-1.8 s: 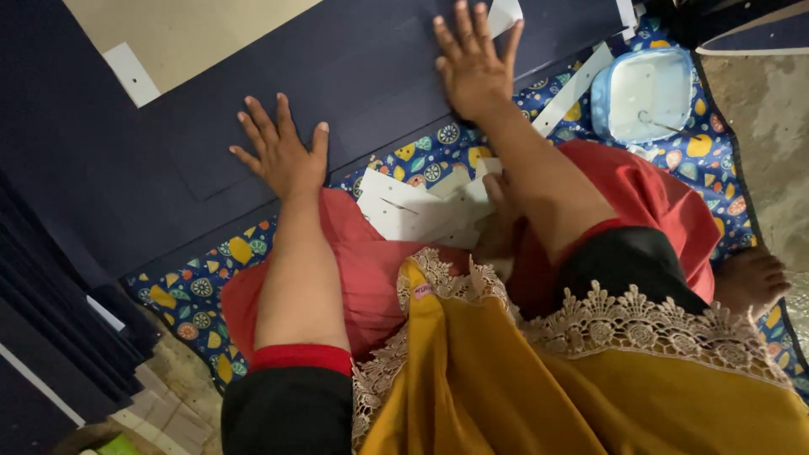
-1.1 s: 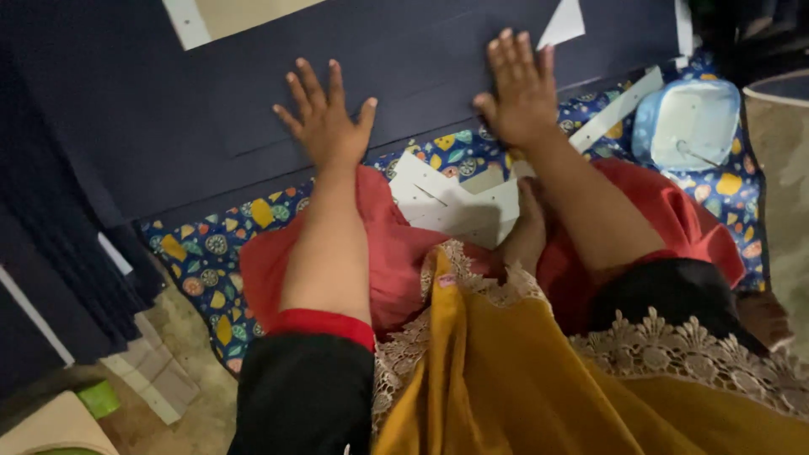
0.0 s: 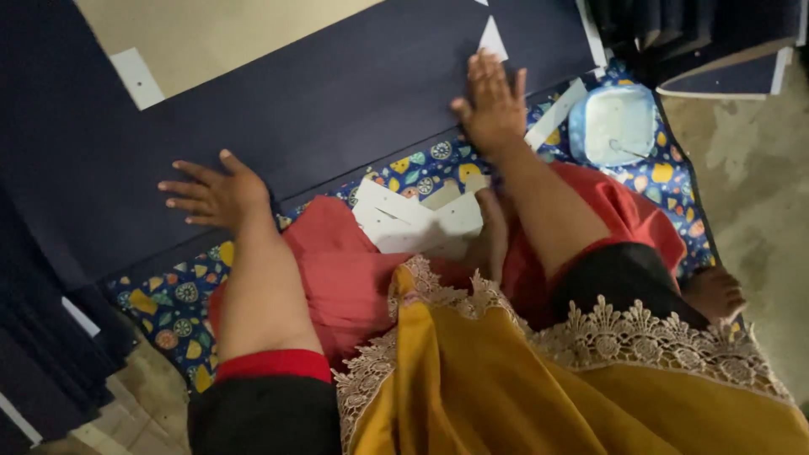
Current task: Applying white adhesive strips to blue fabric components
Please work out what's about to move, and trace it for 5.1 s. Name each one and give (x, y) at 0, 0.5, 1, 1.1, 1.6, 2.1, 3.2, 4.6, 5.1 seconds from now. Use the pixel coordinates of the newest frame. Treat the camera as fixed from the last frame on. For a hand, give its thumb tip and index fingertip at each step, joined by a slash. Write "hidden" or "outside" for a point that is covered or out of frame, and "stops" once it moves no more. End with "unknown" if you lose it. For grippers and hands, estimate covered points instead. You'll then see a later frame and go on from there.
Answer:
folded navy POLO paper bag sheet: (284, 51) (284, 51) outside outside outside (194, 17) outside (246, 38) (290, 32)
left hand: (220, 153)/(173, 167) (239, 156)/(212, 170) (260, 123)/(208, 107) (271, 117)/(219, 99) (282, 107)/(237, 81) (255, 80)/(208, 51) (276, 83)/(260, 55) (287, 94)/(272, 67) (311, 111)/(293, 77)
right hand: (450, 97)/(473, 57) (371, 139)/(384, 89) (374, 141)/(373, 110) (418, 93)/(422, 63) (405, 55)/(403, 31) (253, 149)/(220, 110) outside (402, 135)/(365, 108) (413, 85)/(401, 44)

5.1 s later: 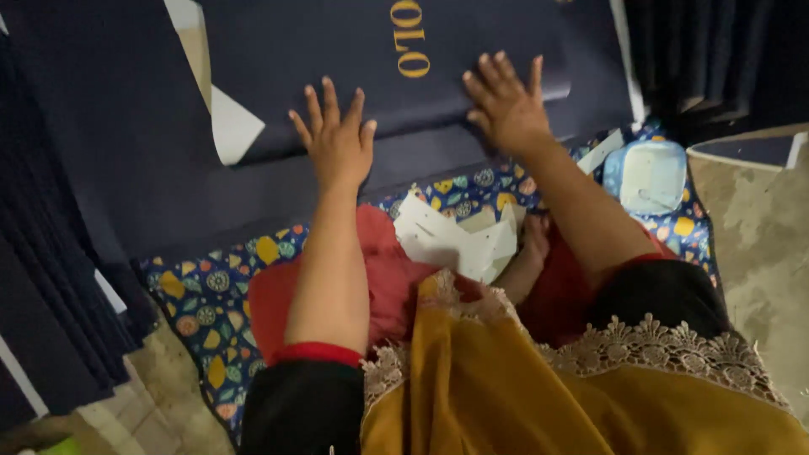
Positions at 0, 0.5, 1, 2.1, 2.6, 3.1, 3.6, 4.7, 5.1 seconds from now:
folded navy POLO paper bag sheet: (373, 51) (389, 87) (413, 77) (395, 95) (394, 96) (393, 97) (395, 99) (391, 94) (395, 89)
left hand: (372, 124)/(361, 91) (375, 147)/(358, 113) (386, 144)/(381, 108) (395, 157)/(370, 125) (357, 137)/(324, 111) (367, 142)/(323, 113) (369, 144)/(322, 113) (370, 151)/(305, 119) (368, 148)/(305, 117)
right hand: (469, 115)/(465, 75) (436, 132)/(436, 89) (470, 123)/(463, 92) (439, 138)/(435, 107) (439, 126)/(435, 100) (436, 124)/(432, 96) (427, 128)/(428, 96) (372, 149)/(378, 110) (412, 134)/(413, 99)

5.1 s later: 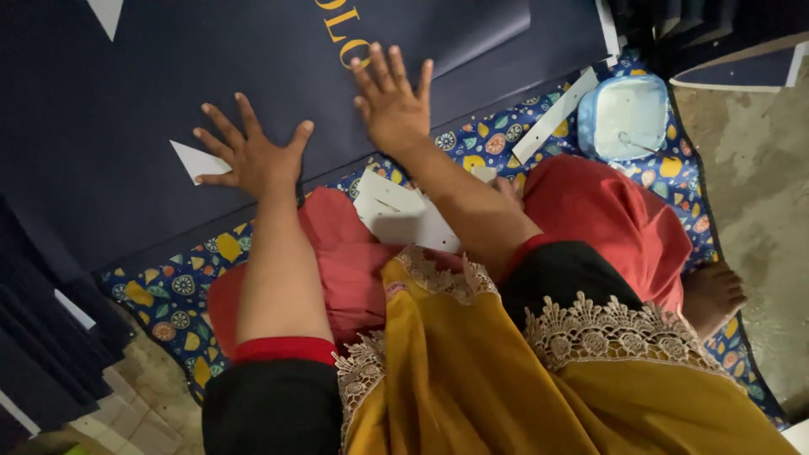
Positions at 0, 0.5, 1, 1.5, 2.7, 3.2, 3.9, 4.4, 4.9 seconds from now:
folded navy POLO paper bag sheet: (322, 51) (325, 46) (321, 38) (321, 38) (321, 38) (321, 38) outside outside (352, 11)
left hand: (310, 122)/(236, 96) (312, 124)/(236, 96) (313, 123)/(237, 96) (311, 122)/(235, 94) (262, 118)/(211, 110) (235, 118)/(178, 121) (283, 142)/(229, 142) (264, 154)/(221, 154) (224, 168)/(204, 179)
right hand: (358, 99)/(354, 59) (415, 73)/(425, 34) (518, 33)/(535, 0) (454, 51)/(475, 13) (309, 177)/(301, 122) (469, 58)/(492, 13) (395, 111)/(395, 87) (364, 141)/(357, 113) (463, 113)/(485, 83)

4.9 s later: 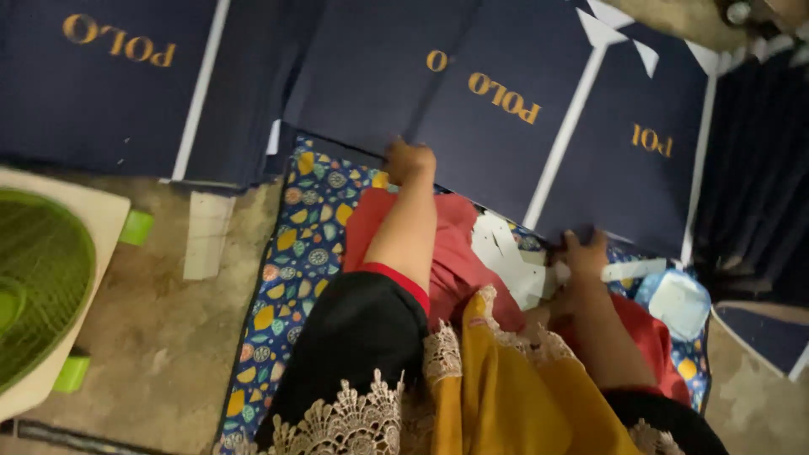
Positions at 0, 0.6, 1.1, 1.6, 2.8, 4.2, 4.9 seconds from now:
folded navy POLO paper bag sheet: (569, 126) (363, 79) (204, 90) (211, 61) stops
wide navy POLO sheet with beige back: (379, 76) (379, 76) (379, 76) (379, 76) (379, 76) (535, 83) (478, 124)
left hand: (422, 142)/(401, 140) (178, 101)/(160, 87) (257, 165)/(223, 152) (241, 153)/(201, 137) (541, 228)/(563, 200) (507, 1)/outside (413, 151)/(401, 145)
right hand: (569, 233)/(594, 227) (435, 163)/(452, 146) (314, 176)/(318, 155) (400, 171)/(399, 153) (521, 253)/(516, 249) (624, 198)/(656, 150) (547, 211)/(547, 177)

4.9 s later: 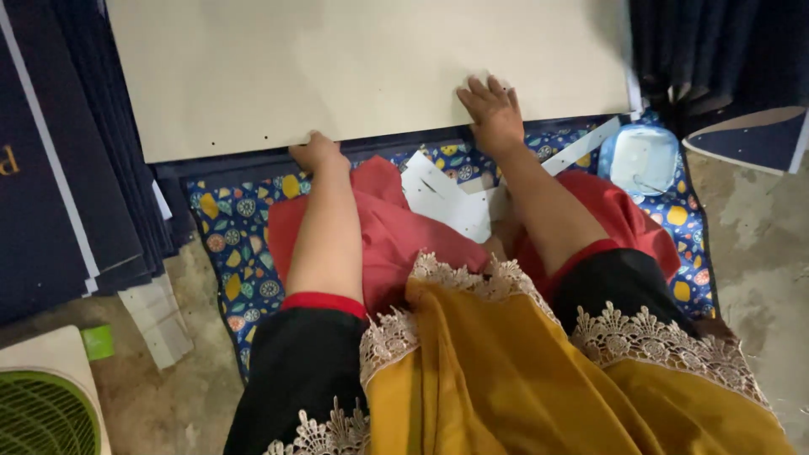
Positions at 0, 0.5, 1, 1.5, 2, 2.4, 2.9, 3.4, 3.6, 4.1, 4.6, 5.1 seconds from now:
wide navy POLO sheet with beige back: (373, 63) (386, 90) (385, 93) (384, 105) stops
white strip with punched holes: hidden hidden hidden hidden (465, 193) (504, 82) (467, 84) (456, 88) (447, 92) (455, 92) (479, 79) (511, 93)
left hand: (314, 134)/(301, 133) (313, 147)/(295, 158) (408, 133)/(423, 118) (423, 146)/(439, 127) (437, 138)/(433, 113) (445, 147)/(449, 150) (449, 153)/(453, 158) (429, 154)/(437, 132) (432, 159)/(435, 134) (431, 158)/(433, 140) stops
right hand: (477, 125)/(459, 91) (477, 127)/(485, 87) (506, 142)/(506, 118) (453, 190)/(470, 175) (504, 192)/(500, 187) (498, 108)/(513, 109) (468, 121)/(478, 121) (464, 120)/(474, 116) (461, 126)/(471, 121) (460, 127)/(473, 124) (494, 115)/(500, 109) (519, 127)/(526, 118)

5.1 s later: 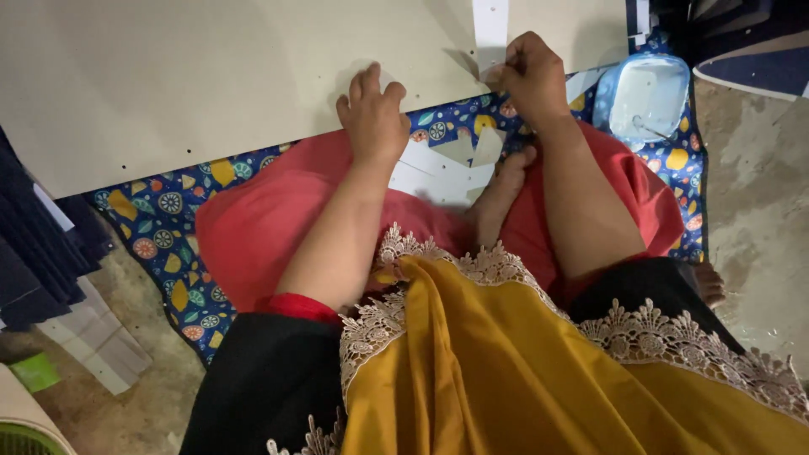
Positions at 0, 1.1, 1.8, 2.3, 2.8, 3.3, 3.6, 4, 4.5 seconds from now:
wide navy POLO sheet with beige back: (316, 63) (316, 63) (220, 62) (221, 66) (223, 64) (222, 66) (234, 58) (236, 58) (244, 53)
white strip with punched holes: (490, 28) (508, 25) (419, 2) (385, 35) (390, 26) (445, 137) (450, 132) stops
left hand: (391, 116)/(398, 99) (402, 103)/(405, 91) (386, 66)/(389, 52) (383, 71)/(385, 56) (380, 68)/(379, 52) (372, 65)/(379, 39) (395, 73)/(411, 58) (403, 65)/(406, 68) (410, 84)/(415, 85)
right hand: (502, 71)/(510, 60) (496, 65)/(512, 59) (443, 52)/(448, 45) (425, 73)/(422, 66) (428, 66)/(427, 51) (483, 124)/(476, 124) (414, 70)/(419, 60) (413, 70)/(413, 71) (461, 26)/outside

